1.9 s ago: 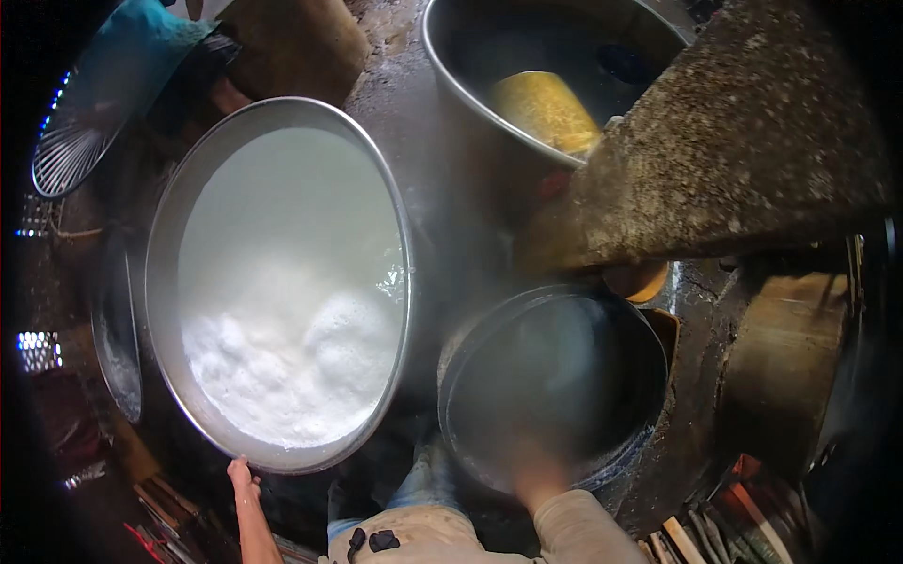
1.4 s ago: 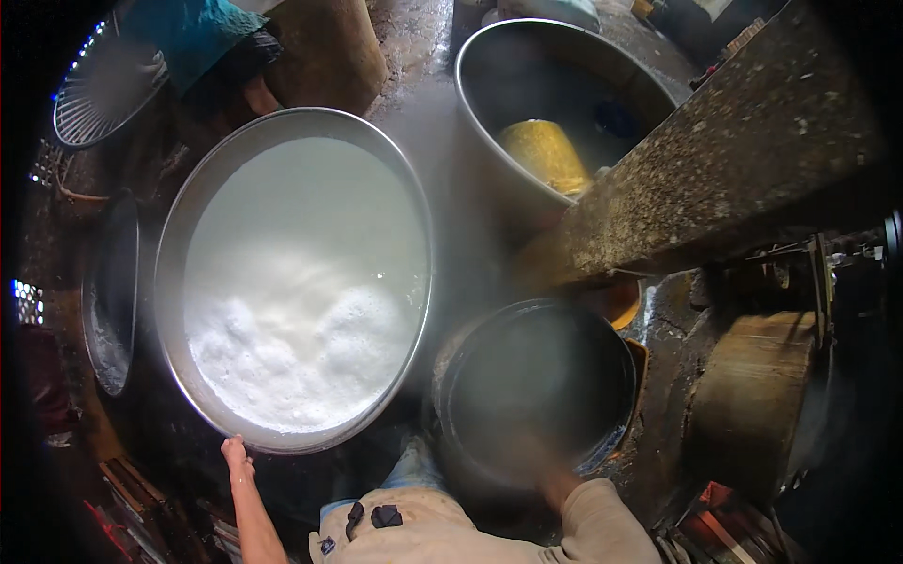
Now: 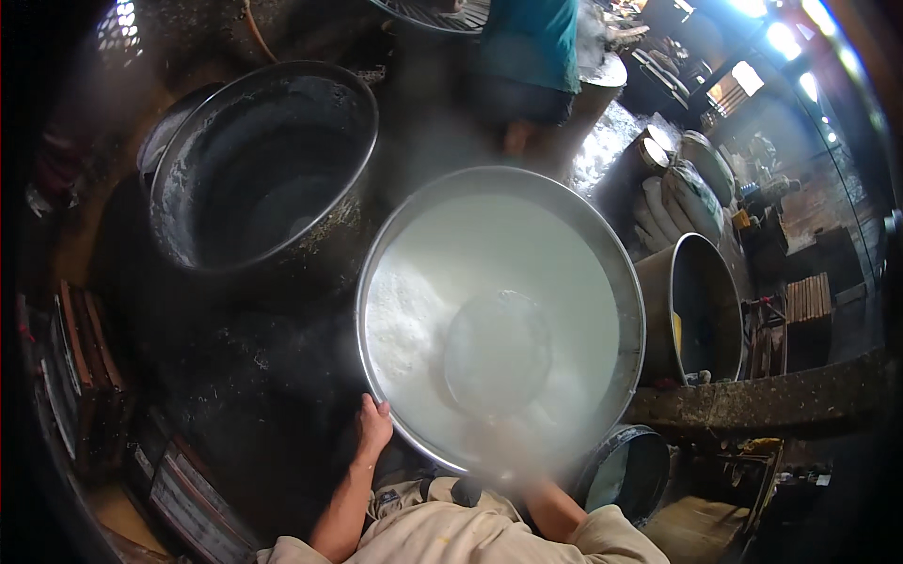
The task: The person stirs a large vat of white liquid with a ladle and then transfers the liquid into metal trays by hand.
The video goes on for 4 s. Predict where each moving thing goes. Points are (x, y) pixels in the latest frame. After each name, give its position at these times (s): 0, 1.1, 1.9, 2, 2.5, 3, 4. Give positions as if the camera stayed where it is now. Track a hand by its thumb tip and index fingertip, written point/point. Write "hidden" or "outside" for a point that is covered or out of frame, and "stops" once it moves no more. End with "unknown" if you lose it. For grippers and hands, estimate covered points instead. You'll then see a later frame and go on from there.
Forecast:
wide metal ladle: (497, 352) (628, 470) (571, 477) (569, 475) (610, 476) (609, 460) (508, 347)
left hand: (388, 403)/(374, 398) (379, 428)/(367, 427) (362, 429)/(360, 430) (364, 428)/(361, 430) (377, 423)/(365, 420) (392, 421)/(387, 424) (391, 403)/(379, 403)
right hand: (477, 425)/(477, 427) (636, 515)/(643, 515) (541, 482)/(542, 483) (536, 488)/(538, 489) (596, 527)/(598, 529) (614, 519)/(616, 519) (482, 408)/(487, 408)

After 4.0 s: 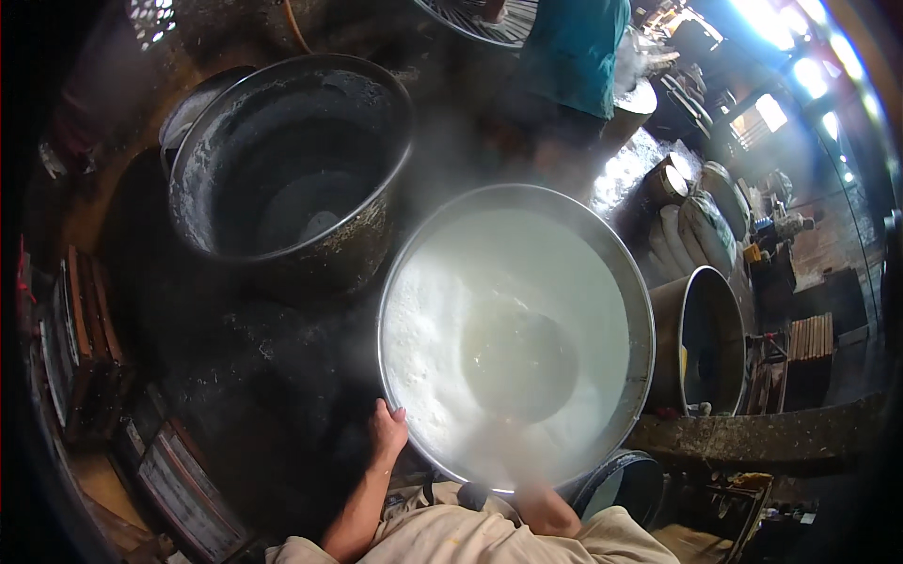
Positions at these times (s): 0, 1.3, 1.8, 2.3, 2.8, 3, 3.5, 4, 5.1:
wide metal ladle: (519, 364) (553, 492) (566, 489) (621, 505) (601, 454) (557, 403) (506, 347) (523, 359) (521, 278)
left hand: (401, 410)/(389, 409) (366, 439)/(363, 435) (371, 432)/(363, 429) (389, 431)/(378, 425) (389, 404)/(381, 398) (380, 377)/(370, 375) (391, 382)/(380, 379) (388, 372)/(377, 370) (390, 381)/(380, 374)
right hand: (488, 421)/(492, 421) (533, 501)/(531, 503) (532, 515)/(532, 515) (605, 556)/(607, 559) (590, 518)/(593, 519) (540, 471)/(541, 475) (472, 408)/(474, 410) (507, 418)/(508, 419) (554, 317)/(575, 303)

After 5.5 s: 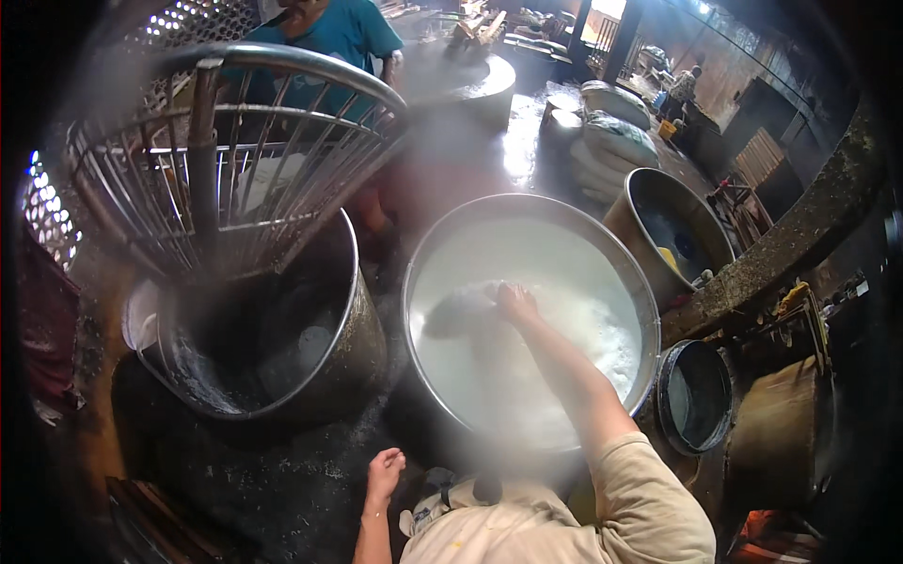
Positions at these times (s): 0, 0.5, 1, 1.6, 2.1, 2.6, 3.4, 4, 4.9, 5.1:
wide metal ladle: (468, 310) (512, 376) (604, 387) (596, 321) (538, 384) (496, 392) (506, 364) (596, 402) (563, 365) (530, 384)
left hand: (403, 457)/(399, 450) (422, 416)/(410, 405) (456, 419)/(418, 406) (459, 425)/(419, 410) (449, 412)/(424, 403) (450, 402)/(439, 400) (444, 401)/(430, 396) (449, 414)/(420, 399) (445, 415)/(437, 405) (441, 418)/(434, 404)
right hand: (499, 308)/(502, 297) (559, 366)/(558, 358) (648, 380)/(646, 366) (633, 325)/(635, 318) (577, 379)/(579, 372) (555, 404)/(557, 387) (540, 354)/(539, 345) (639, 393)/(637, 372) (600, 356)/(601, 349) (568, 377)/(570, 371)

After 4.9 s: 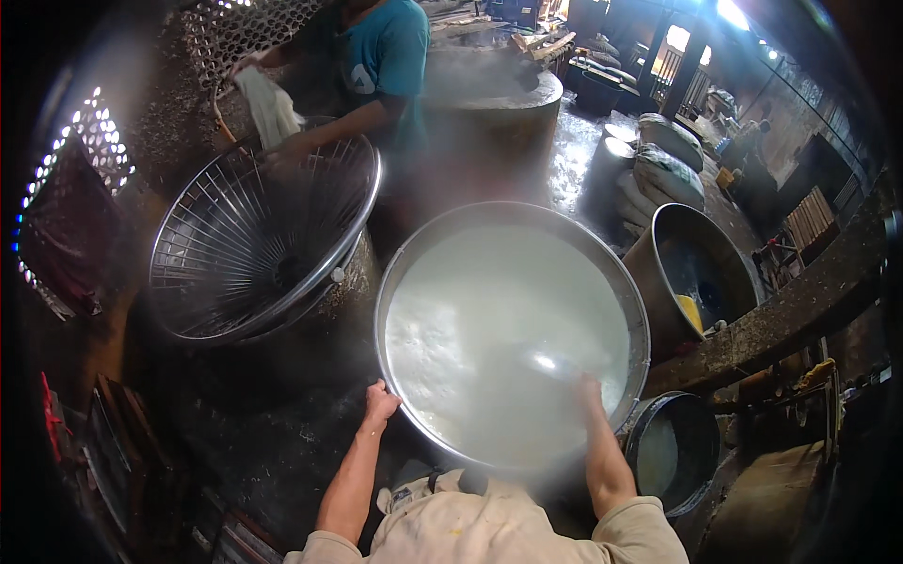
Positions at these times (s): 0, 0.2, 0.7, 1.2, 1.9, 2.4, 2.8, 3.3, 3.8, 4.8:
wide metal ladle: (533, 384) (494, 394) (437, 389) (446, 311) (521, 420) (593, 379) (567, 351) (497, 391) (437, 384) (491, 402)
left hand: (398, 399)/(394, 388) (395, 402)/(393, 387) (402, 392)/(396, 395) (400, 393)/(397, 390) (394, 388)/(392, 391) (389, 394)/(384, 393) (389, 392)/(384, 390) (394, 396)/(368, 373) (409, 400)/(383, 370) (403, 397)/(376, 369)
right hand: (574, 384)/(578, 377) (535, 397)/(539, 392) (488, 416)/(495, 399) (485, 321)/(492, 313) (556, 415)/(562, 407) (643, 387)/(642, 368) (607, 363)/(610, 355) (533, 401)/(536, 394) (489, 410)/(495, 394) (527, 386)/(532, 388)

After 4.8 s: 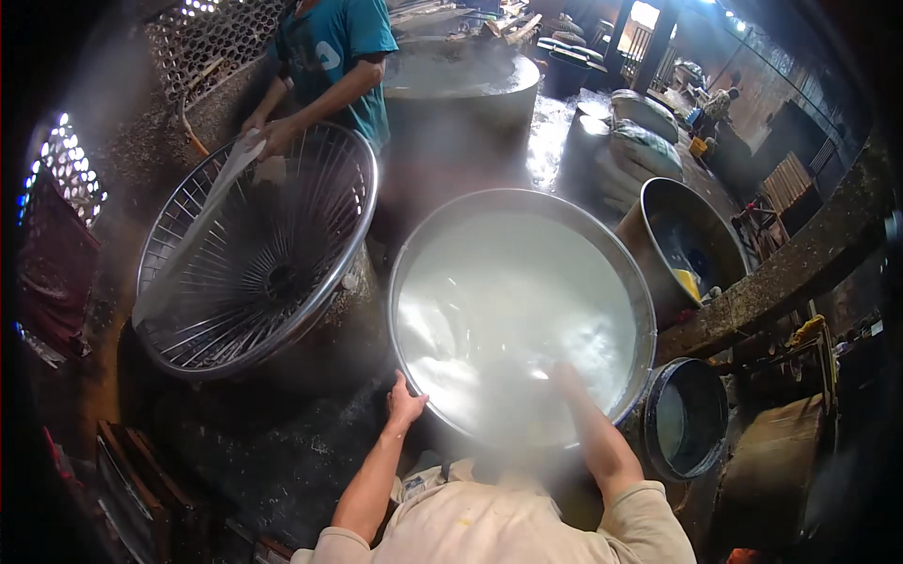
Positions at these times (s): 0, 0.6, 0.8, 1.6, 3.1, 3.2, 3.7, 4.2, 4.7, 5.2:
wide metal ladle: (514, 389) (613, 370) (610, 318) (509, 385) (517, 380) (533, 394) (615, 369) (569, 341) (504, 379) (464, 367)
left hand: (428, 397)/(396, 371) (420, 395)/(393, 375) (412, 393)/(385, 374) (424, 392)/(398, 374) (429, 397)/(403, 376) (428, 395)/(402, 376) (425, 391)/(417, 386) (418, 394)/(409, 387) (421, 396)/(411, 393) (428, 400)/(411, 397)
right hand: (547, 369)/(552, 371) (659, 373)/(656, 356) (654, 330)/(654, 317) (548, 391)/(550, 379) (549, 372)/(555, 365) (561, 383)/(567, 376) (662, 378)/(659, 361) (604, 349)/(607, 341) (541, 394)/(543, 385) (527, 390)/(530, 361)

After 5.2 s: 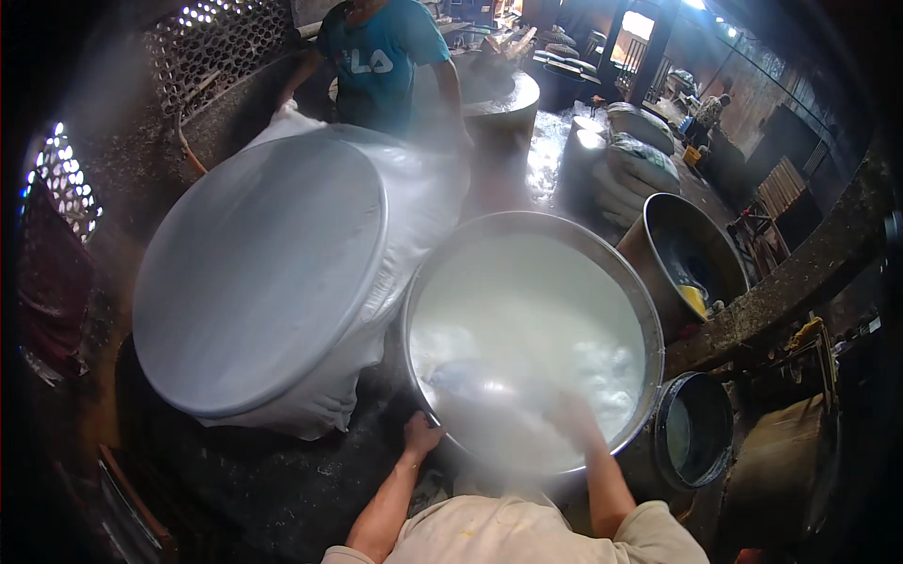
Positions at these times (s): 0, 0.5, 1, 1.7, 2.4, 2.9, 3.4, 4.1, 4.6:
wide metal ladle: (483, 395) (485, 338) (535, 413) (618, 344) (532, 394) (483, 410) (477, 325) (553, 417) (628, 392)
right hand: (546, 416)/(548, 387) (522, 329)/(530, 327) (567, 400)/(571, 395) (655, 365)/(657, 349) (569, 405)/(570, 397) (540, 435)/(543, 411) (522, 321)/(525, 312) (589, 412)/(591, 403) (670, 399)/(666, 381)

